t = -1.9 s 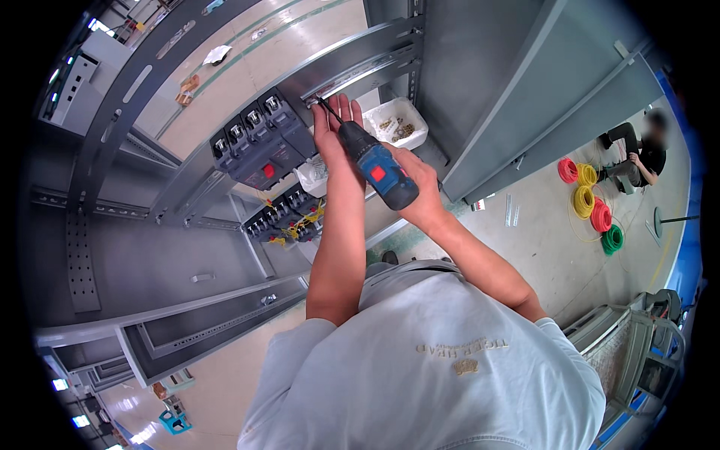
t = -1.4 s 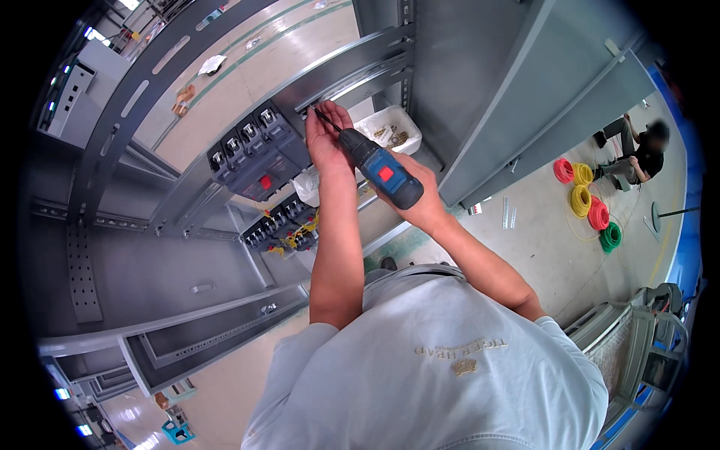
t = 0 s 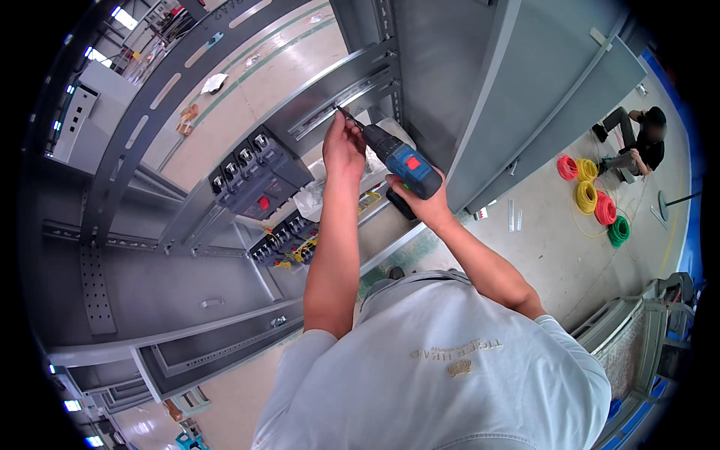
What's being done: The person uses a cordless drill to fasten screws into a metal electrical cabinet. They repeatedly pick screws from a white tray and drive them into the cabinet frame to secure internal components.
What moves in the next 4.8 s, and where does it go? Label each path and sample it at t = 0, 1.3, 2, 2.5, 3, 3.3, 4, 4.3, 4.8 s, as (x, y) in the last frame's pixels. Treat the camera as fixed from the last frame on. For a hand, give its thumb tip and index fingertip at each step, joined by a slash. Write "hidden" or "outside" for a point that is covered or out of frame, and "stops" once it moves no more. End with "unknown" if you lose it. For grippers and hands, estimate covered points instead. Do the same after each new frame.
blue and black cordless drill: (406, 164) (398, 167) (398, 165) (425, 150) (428, 145) stops
right hand: (390, 182)/(398, 166) (381, 182)/(397, 144) (385, 181)/(400, 142) (407, 165)/(411, 158) (411, 157)/(414, 154) stops

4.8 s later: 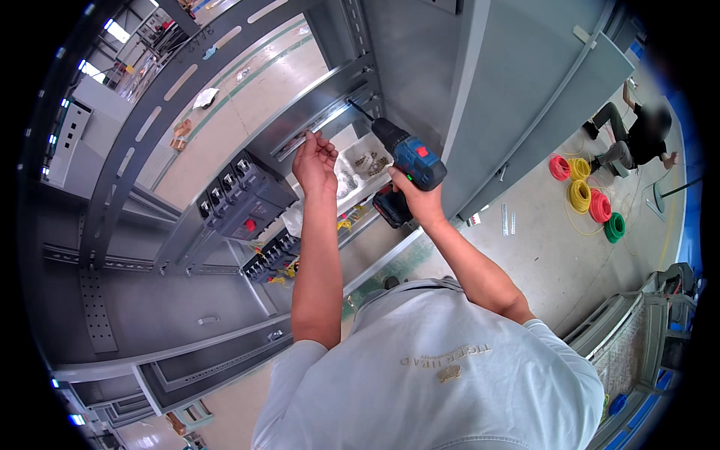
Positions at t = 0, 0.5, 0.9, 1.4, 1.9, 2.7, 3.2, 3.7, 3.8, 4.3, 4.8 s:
blue and black cordless drill: (409, 157) (410, 157) (411, 158) (410, 158) (410, 157) (410, 161) (389, 179) (384, 181) stops
left hand: (308, 133)/(319, 133) (307, 133)/(318, 135) (305, 134)/(316, 135) (304, 135)/(316, 136) (304, 135)/(316, 136) (307, 134)/(318, 136) (320, 134)/(332, 132) (321, 130)/(333, 128) unknown
right hand: (393, 171)/(397, 170) (393, 171)/(396, 169) (393, 171)/(396, 168) (394, 176)/(399, 168) (396, 176)/(402, 162) (399, 182)/(406, 158) (382, 193)/(388, 166) (377, 197)/(383, 164) stops

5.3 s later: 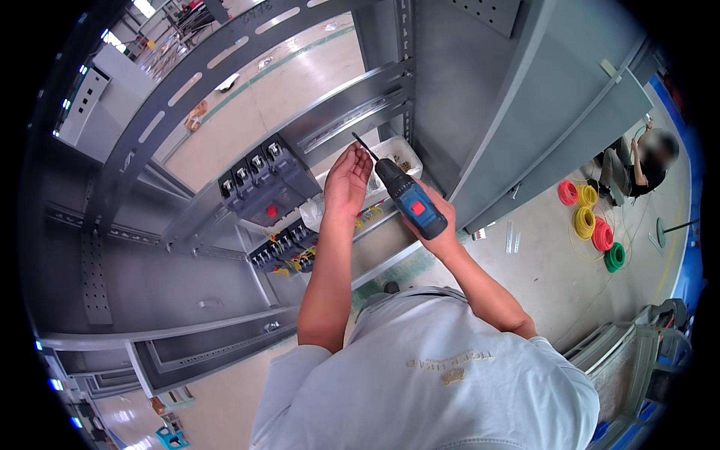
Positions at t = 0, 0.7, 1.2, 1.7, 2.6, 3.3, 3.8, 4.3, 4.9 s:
blue and black cordless drill: (413, 201) (417, 219) (417, 216) (384, 210) (375, 213) (372, 213) stops
left hand: (348, 150)/(356, 144) (334, 154)/(341, 150) (333, 155)/(341, 149) (317, 144)/(326, 135) (316, 143)/(325, 136) (316, 144)/(323, 136) (317, 144)/(327, 136) (322, 143)/(339, 139) (328, 139)/(327, 137)
right hand: (404, 213)/(411, 181) (407, 234)/(412, 201) (401, 235)/(406, 214) (384, 222)/(385, 187) (380, 218)/(378, 185) (377, 220)/(374, 186) (375, 219)/(373, 185) stops

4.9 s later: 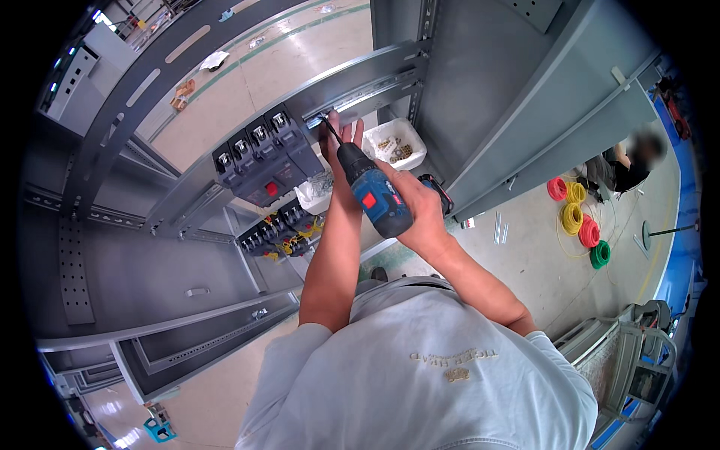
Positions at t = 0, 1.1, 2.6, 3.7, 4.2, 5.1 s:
blue and black cordless drill: (377, 192) (376, 193) (376, 193) (379, 192) (422, 170) (423, 164)
left hand: (331, 115)/(328, 114) (332, 114)/(329, 114) (326, 128)/(343, 125) (316, 117)/(325, 111) (315, 117)/(328, 114) (315, 118)/(329, 119)
right hand: (384, 200)/(381, 161) (382, 201)/(379, 162) (378, 202)/(380, 167) (382, 204)/(385, 165) (400, 187)/(405, 179) (402, 177)/(406, 173)

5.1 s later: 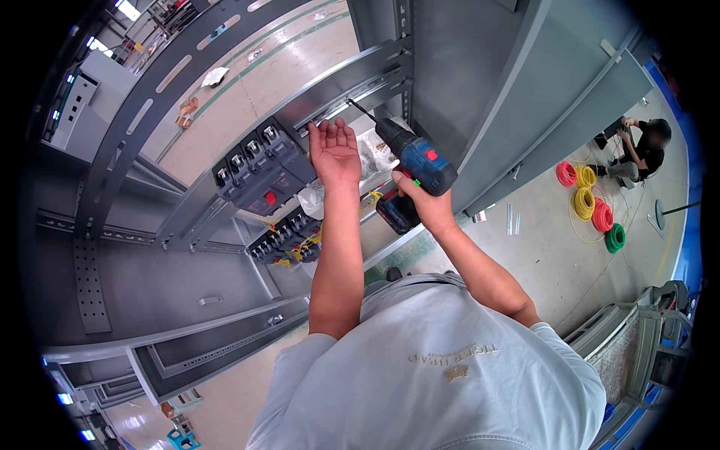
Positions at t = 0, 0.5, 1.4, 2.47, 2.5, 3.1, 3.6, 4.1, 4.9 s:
blue and black cordless drill: (417, 161) (414, 162) (411, 170) (388, 192) (388, 192) (383, 191) stops
right hand: (397, 176)/(401, 171) (396, 178)/(400, 169) (395, 183)/(411, 142) (384, 203)/(389, 161) (384, 203)/(389, 161) (381, 203)/(386, 160) (376, 204)/(386, 160) (378, 204)/(377, 176) (377, 207)/(379, 177)

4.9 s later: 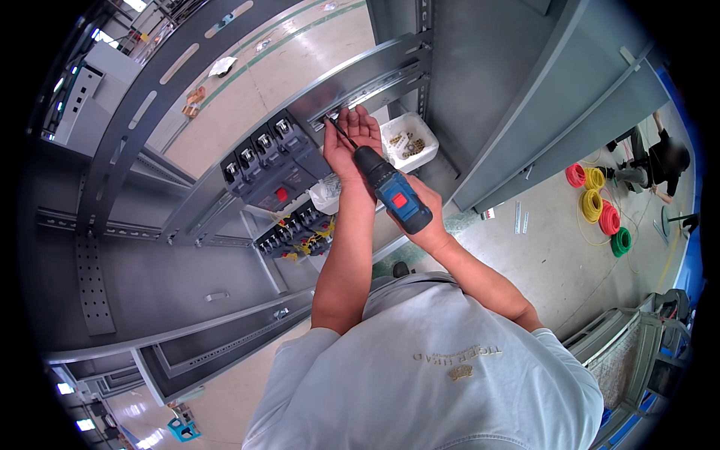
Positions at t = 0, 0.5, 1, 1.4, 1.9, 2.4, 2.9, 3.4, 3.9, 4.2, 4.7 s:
blue and black cordless drill: (394, 192) (398, 189) (382, 201) (376, 203) (380, 201) (388, 196) (391, 195) (398, 189) (407, 198) (435, 222) (429, 237)
left hand: (324, 120)/(344, 112) (327, 121)/(348, 112) (323, 131)/(348, 114) (328, 146)/(360, 129) (340, 133)/(348, 122) (339, 124)/(337, 116) (341, 122)/(337, 117) (331, 127)/(350, 123) (333, 122)/(341, 119) (351, 145)/(358, 148) (337, 146)/(348, 142)
right hand: (391, 205)/(395, 175) (394, 202)/(396, 175) (385, 209)/(387, 175) (380, 210)/(380, 177) (383, 208)/(384, 177) (388, 203)/(389, 175) (390, 204)/(389, 176) (389, 206)/(393, 179) (406, 209)/(408, 177) (416, 238)/(422, 222) (413, 251)/(416, 243)

